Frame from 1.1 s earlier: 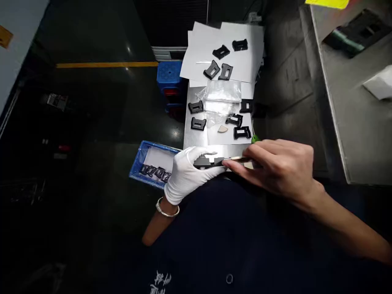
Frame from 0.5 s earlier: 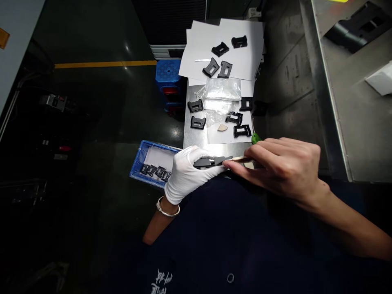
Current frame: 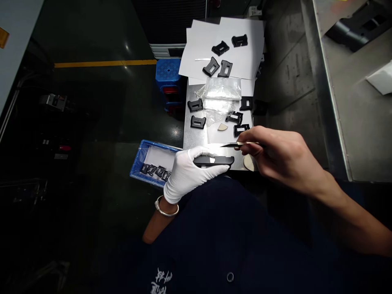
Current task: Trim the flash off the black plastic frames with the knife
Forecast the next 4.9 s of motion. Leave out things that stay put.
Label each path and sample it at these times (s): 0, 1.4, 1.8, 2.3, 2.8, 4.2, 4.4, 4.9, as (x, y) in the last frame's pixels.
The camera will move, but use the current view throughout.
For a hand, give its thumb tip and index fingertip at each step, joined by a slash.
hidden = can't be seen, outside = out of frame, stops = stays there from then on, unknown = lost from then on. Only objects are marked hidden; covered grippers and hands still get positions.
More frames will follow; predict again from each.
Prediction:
slim trimming knife: (241, 145) (252, 157) (250, 157) (251, 155) (254, 152) (270, 159) (271, 159) (256, 151)
left hand: (228, 168)/(217, 155) (225, 168)/(220, 160) (221, 166)/(216, 160) (223, 168)/(218, 162) (224, 168)/(216, 159) (220, 164)/(214, 159) (222, 164)/(216, 161) (227, 169)/(215, 161)
right hand: (248, 147)/(237, 147) (226, 165)/(237, 163) (223, 165)/(237, 162) (221, 161)/(237, 160) (223, 158)/(239, 158) (227, 164)/(246, 168) (226, 162)/(245, 166) (238, 153)/(247, 156)

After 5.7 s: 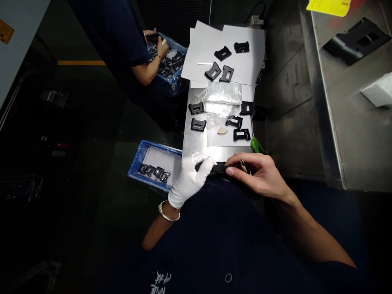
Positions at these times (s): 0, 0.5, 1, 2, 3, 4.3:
black plastic frame: (214, 167) (218, 154) (214, 149) (213, 155) (204, 158) (206, 160)
slim trimming knife: (244, 167) (242, 151) (235, 163) (248, 151) (231, 168) hidden
left hand: (213, 159)/(214, 169) (220, 164)/(219, 165) (217, 163)/(217, 163) (215, 163)/(200, 144) (218, 164)/(203, 140) (208, 159)/(211, 144)
right hand: (227, 170)/(227, 170) (234, 157)/(229, 155) (225, 161)/(231, 164) (230, 150)/(226, 151) (213, 165)/(218, 169) unknown

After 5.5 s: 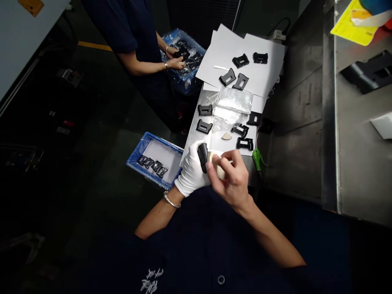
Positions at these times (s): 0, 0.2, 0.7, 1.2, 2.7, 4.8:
black plastic frame: (203, 158) (204, 157) (204, 152) (207, 160) (207, 167) (211, 168)
beige wedge sponge: (217, 166) (216, 164) (214, 163) (210, 168) (214, 161) (228, 150)
left hand: (212, 158)/(202, 141) (210, 155)/(200, 142) (211, 154)/(206, 141) (218, 169)/(217, 146) (214, 173)/(218, 155) (214, 181)/(227, 161)
right hand: (210, 166)/(211, 163) (209, 165)/(209, 167) (208, 161)/(208, 163) (213, 169)/(213, 167) (212, 174)/(215, 177) (228, 158)/(235, 164)

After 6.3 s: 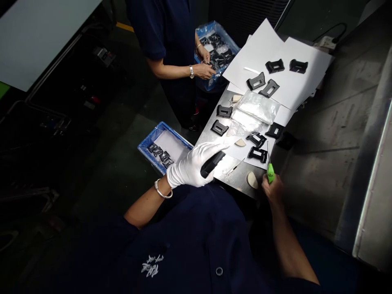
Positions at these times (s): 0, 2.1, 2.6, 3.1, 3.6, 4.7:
black plastic frame: (212, 164) (177, 166) (175, 174) (171, 163) (174, 156) (224, 156)
green long-neck lighter: (271, 172) (231, 191) (231, 192) (257, 182) (259, 180) (262, 175)
left hand: (213, 168)/(227, 145) (178, 145)/(176, 157) (185, 153)/(176, 165) (158, 138)/(160, 151) (149, 128)/(155, 148) (209, 140)/(213, 142)
right hand: (265, 177)/(267, 176) (228, 193)/(233, 198) (230, 196)/(235, 200) (248, 186)/(253, 191) unknown

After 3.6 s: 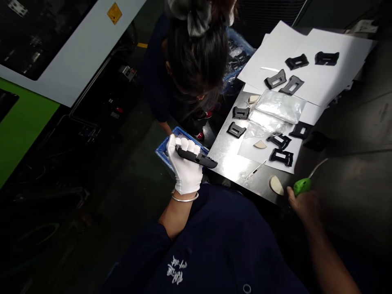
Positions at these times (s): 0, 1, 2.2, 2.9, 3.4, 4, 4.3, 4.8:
black plastic frame: (197, 158) (249, 157) (212, 159) (214, 140) (217, 133) (211, 147) (207, 153) (207, 158)
left hand: (174, 132)/(179, 151) (232, 141)/(236, 143) (217, 159)/(214, 160) (216, 144)/(215, 142) (220, 136)/(216, 133) (214, 149)/(212, 147) (211, 155)/(209, 153) (211, 159)/(210, 158)

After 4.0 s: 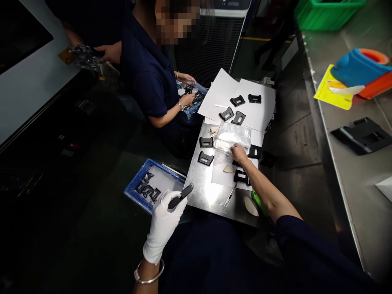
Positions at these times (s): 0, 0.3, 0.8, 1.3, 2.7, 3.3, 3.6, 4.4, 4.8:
black plastic frame: (181, 197) (178, 203) (180, 207) (183, 210) (191, 199) (216, 199) (211, 198) (211, 210) (226, 212)
small clear plastic bag: hidden hidden (228, 160) (228, 161) (230, 175) (221, 207) (221, 208) (228, 213) (233, 216)
left hand: (184, 198)/(182, 196) (183, 204)/(180, 201) (184, 208)/(182, 204) (187, 211)/(187, 205) (193, 205)/(197, 202) (219, 200)/(216, 206) (217, 201)/(217, 204) (218, 219)/(220, 221) (232, 220)/(235, 222)
right hand: (232, 150)/(231, 152) (229, 151)/(231, 153) (231, 158)/(231, 156) (228, 159)/(230, 157) (236, 168)/(237, 174) (223, 205)/(221, 206) (225, 208)/(228, 210) (234, 205)/(243, 213) (234, 213)/(245, 225)

